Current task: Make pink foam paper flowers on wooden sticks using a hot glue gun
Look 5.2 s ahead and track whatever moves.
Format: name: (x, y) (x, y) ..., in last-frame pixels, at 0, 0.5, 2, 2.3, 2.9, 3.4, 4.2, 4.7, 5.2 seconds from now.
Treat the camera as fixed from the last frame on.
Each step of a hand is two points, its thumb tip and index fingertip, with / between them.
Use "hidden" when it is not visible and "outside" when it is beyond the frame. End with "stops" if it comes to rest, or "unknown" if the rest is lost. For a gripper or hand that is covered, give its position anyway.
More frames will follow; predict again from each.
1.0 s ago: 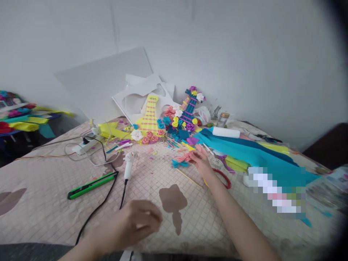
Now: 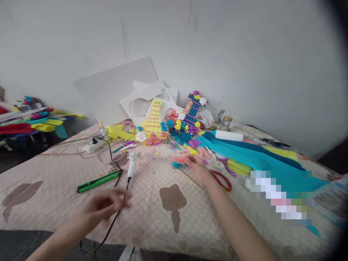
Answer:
pink foam flower: (184, 160) (184, 153) (170, 157) (172, 159) (174, 163) (174, 164) (170, 163) (171, 162) (172, 167)
right hand: (185, 161)/(187, 159) (190, 155)/(191, 153) (172, 161)/(171, 157) (173, 161)/(173, 160) (174, 160)/(174, 158) (176, 159)/(178, 160) (174, 163)/(174, 162) stops

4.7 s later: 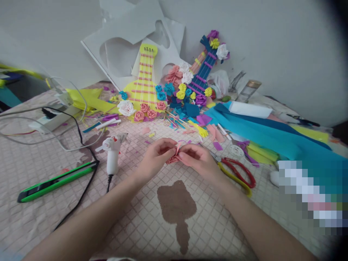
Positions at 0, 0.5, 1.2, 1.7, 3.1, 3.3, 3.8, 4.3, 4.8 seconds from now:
pink foam flower: (175, 154) (176, 161) (175, 162) (176, 157) (177, 153) (179, 151) (181, 153) (182, 158) (187, 159)
left hand: (178, 149)/(177, 146) (179, 153)/(180, 149) (178, 152)/(178, 149) (181, 149)/(182, 148) (181, 152)/(181, 147) (182, 153)/(183, 147) (182, 158)/(184, 150) (181, 162)/(183, 161) (178, 164)/(187, 166)
right hand: (179, 155)/(179, 155) (182, 153)/(181, 152) (179, 157)/(181, 153) (183, 154)/(186, 153) (180, 154)/(180, 150) (180, 155)/(181, 149) (183, 158)/(187, 154) (183, 164)/(192, 164) (188, 164)/(191, 168)

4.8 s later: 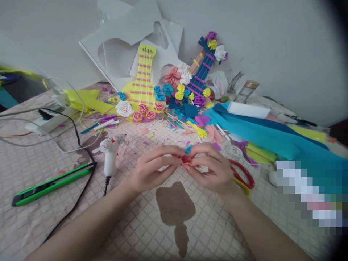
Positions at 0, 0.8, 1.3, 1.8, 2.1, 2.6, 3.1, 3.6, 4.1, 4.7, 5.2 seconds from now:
pink foam flower: (185, 160) (185, 162) (184, 160) (183, 159) (183, 159) (183, 161) (179, 160) (179, 154) (177, 156) (172, 152) (175, 156)
blue foam petal piece: (189, 149) (189, 149) (189, 149) (189, 149) (189, 149) (189, 149) (189, 149) hidden hidden (184, 152) (179, 142)
wooden stick: hidden hidden hidden hidden hidden hidden hidden hidden hidden (185, 162) (190, 144)
left hand: (176, 165)/(185, 167) (179, 161)/(184, 158) (176, 159)/(186, 155) (176, 158)/(182, 156) (175, 158)/(183, 156) (176, 159)/(186, 158) (178, 156)/(184, 151) (182, 160)/(179, 157) (182, 157)/(179, 157) (174, 148)/(173, 151) (179, 151)/(178, 154)
right hand: (187, 165)/(190, 169) (185, 164)/(183, 160) (183, 164)/(184, 159) (182, 162)/(181, 156) (182, 163)/(180, 157) (182, 165)/(184, 163) (181, 159)/(179, 162) (181, 156)/(179, 156) (181, 156)/(180, 157) (184, 165)/(186, 165) (192, 147)/(189, 147)

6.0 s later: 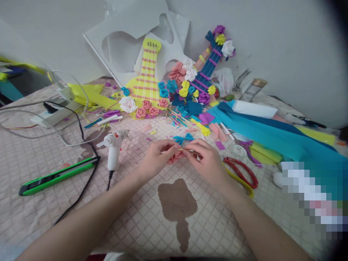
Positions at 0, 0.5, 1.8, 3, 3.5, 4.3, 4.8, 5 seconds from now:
left hand: (180, 146)/(180, 154) (181, 149)/(179, 154) (183, 152)/(184, 150) (180, 152)/(182, 152) (183, 152)/(183, 153) (183, 151)/(182, 152) (176, 143)/(178, 143) (183, 152)/(181, 142)

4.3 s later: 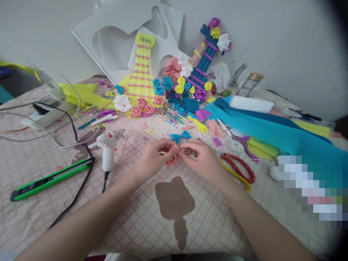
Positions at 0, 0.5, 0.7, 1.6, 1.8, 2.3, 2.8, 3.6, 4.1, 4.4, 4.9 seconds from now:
left hand: (179, 149)/(178, 150) (171, 141)/(173, 141) (178, 150)/(177, 140) (180, 159)/(181, 145) (181, 160)/(183, 147) (182, 157)/(183, 145) (181, 153)/(180, 155) (177, 150)/(178, 150) (178, 148)/(178, 153) (178, 150)/(178, 152) (178, 152)/(181, 151)
right hand: (180, 153)/(178, 151) (181, 153)/(175, 150) (182, 151)/(178, 150) (182, 156)/(184, 159) (182, 152)/(184, 157) (181, 154)/(179, 153) (179, 154)/(184, 156) (181, 150)/(175, 146) (181, 152)/(177, 147) (180, 151)/(177, 148) (179, 152)/(178, 149)

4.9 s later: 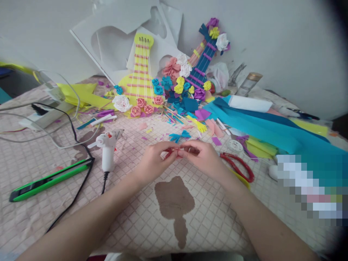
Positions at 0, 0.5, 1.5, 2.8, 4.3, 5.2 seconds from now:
left hand: (177, 152)/(180, 150) (178, 152)/(182, 149) (181, 153)/(180, 147) (178, 150)/(180, 150) (174, 147)/(174, 135) (116, 161)/(108, 169)
right hand: (178, 152)/(177, 149) (180, 151)/(178, 149) (181, 148)/(179, 147) (181, 150)/(180, 142) (179, 150)/(178, 148) (180, 149)/(177, 146)

